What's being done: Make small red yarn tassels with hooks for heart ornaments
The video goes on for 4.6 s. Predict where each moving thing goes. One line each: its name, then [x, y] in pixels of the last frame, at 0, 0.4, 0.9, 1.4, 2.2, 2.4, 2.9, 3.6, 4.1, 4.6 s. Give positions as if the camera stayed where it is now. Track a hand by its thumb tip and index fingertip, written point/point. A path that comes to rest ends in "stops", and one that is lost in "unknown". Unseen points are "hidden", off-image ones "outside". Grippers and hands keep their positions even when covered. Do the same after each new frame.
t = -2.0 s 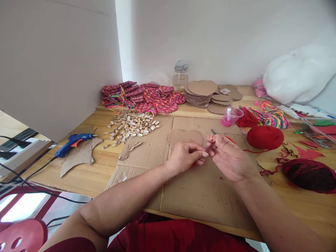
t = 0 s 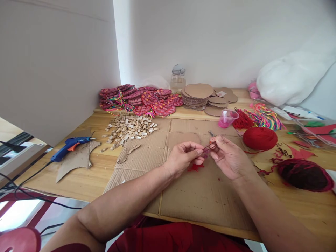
small red yarn tassel with dark thread loop: [197, 166] [200, 166] [197, 165] [192, 154] [190, 155] [191, 156] [192, 161] [193, 163] stops
left hand: [206, 150]/[202, 148] [207, 153]/[204, 149] [207, 153]/[208, 150] [207, 157]/[203, 156] [201, 144]/[193, 144] [201, 146]/[192, 145] [204, 151]/[193, 148] stops
right hand: [215, 137]/[216, 140] [215, 137]/[216, 140] [214, 138]/[214, 141] [208, 142]/[209, 145] [211, 141]/[212, 145] [208, 144]/[208, 148] [198, 150]/[200, 153] [200, 148]/[201, 150] stops

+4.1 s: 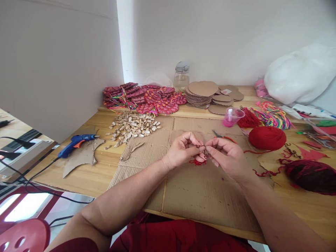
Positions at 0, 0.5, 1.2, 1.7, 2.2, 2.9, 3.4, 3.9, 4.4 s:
right hand: [205, 146]/[206, 148] [204, 147]/[206, 150] [203, 147]/[205, 150] [204, 149]/[202, 151] [206, 150]/[207, 154] [203, 149]/[208, 155] [205, 149]/[206, 152] stops

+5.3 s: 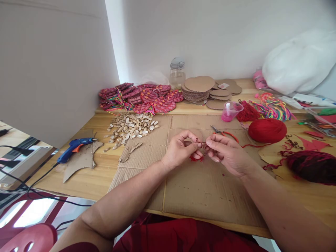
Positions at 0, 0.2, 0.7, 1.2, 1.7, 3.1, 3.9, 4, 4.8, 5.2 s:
small red yarn tassel with dark thread loop: [196, 157] [196, 158] [195, 154] [190, 145] [194, 148] [196, 157] [194, 155] [195, 156] [202, 162] [202, 163]
left hand: [205, 144]/[196, 142] [206, 145]/[199, 144] [203, 140]/[197, 140] [190, 130]/[186, 133] [191, 129]/[186, 132] [206, 145]/[202, 147] [204, 138]/[202, 141] [205, 139]/[203, 143] [210, 148]/[205, 150] [210, 148]/[206, 150]
right hand: [206, 141]/[208, 146] [206, 142]/[208, 146] [205, 142]/[208, 146] [203, 144]/[208, 149] [212, 137]/[215, 138] [205, 139]/[206, 142] [199, 148]/[197, 151] [197, 149]/[195, 154] [213, 135]/[214, 135] [214, 134]/[215, 134]

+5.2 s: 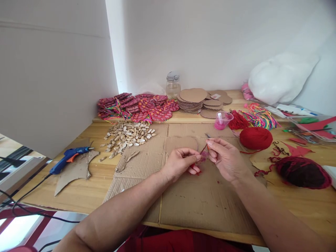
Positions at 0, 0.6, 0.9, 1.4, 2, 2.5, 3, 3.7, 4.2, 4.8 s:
small red yarn tassel with dark thread loop: [197, 170] [190, 173] [189, 172] [188, 174] [191, 161] [194, 160] [193, 164] [193, 164] [196, 165] [200, 168]
left hand: [204, 155]/[201, 157] [199, 149]/[198, 152] [197, 147]/[196, 151] [200, 150]/[199, 154] [190, 141]/[196, 146] [195, 151]/[199, 154] [202, 153]/[197, 154] [202, 153]/[197, 154] [199, 150]/[196, 154] [202, 152]/[199, 156]
right hand: [207, 142]/[209, 142] [203, 145]/[204, 145] [203, 145]/[201, 144] [199, 148]/[200, 149] [194, 151]/[194, 155] [201, 146]/[203, 147] [201, 146]/[203, 148] [200, 146]/[203, 148] [201, 147]/[203, 148] [203, 147]/[205, 148]

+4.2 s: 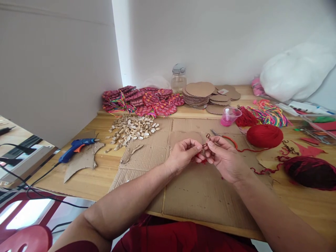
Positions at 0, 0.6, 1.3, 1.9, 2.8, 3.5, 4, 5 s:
left hand: [205, 145]/[201, 149] [208, 148]/[204, 152] [201, 143]/[198, 146] [202, 144]/[196, 146] [202, 144]/[198, 146] [201, 142]/[195, 143] [201, 146]/[190, 144] [202, 144]/[195, 141]
right hand: [208, 142]/[209, 143] [210, 142]/[211, 144] [206, 143]/[207, 145] [205, 143]/[208, 147] [208, 141]/[208, 144] [202, 145]/[199, 144] [200, 148]/[200, 150] [200, 148]/[202, 153]

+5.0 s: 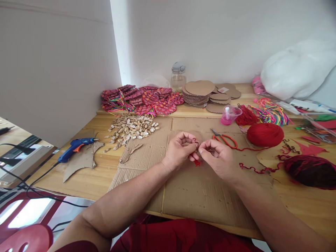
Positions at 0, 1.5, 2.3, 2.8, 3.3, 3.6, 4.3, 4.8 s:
small red yarn tassel with dark thread loop: [197, 161] [194, 160] [190, 154] [188, 152] [194, 157] [196, 156] [193, 157] [193, 159]
left hand: [202, 143]/[195, 141] [202, 143]/[200, 143] [191, 133]/[188, 137] [186, 129]/[184, 134] [199, 138]/[195, 140] [201, 139]/[201, 145] [200, 141]/[195, 144] [200, 140]/[195, 144]
right hand: [199, 147]/[201, 152] [200, 145]/[200, 149] [199, 149]/[201, 153] [201, 149]/[202, 153] [199, 148]/[199, 148] [202, 143]/[204, 147] [198, 155]/[204, 165] [197, 152]/[202, 161]

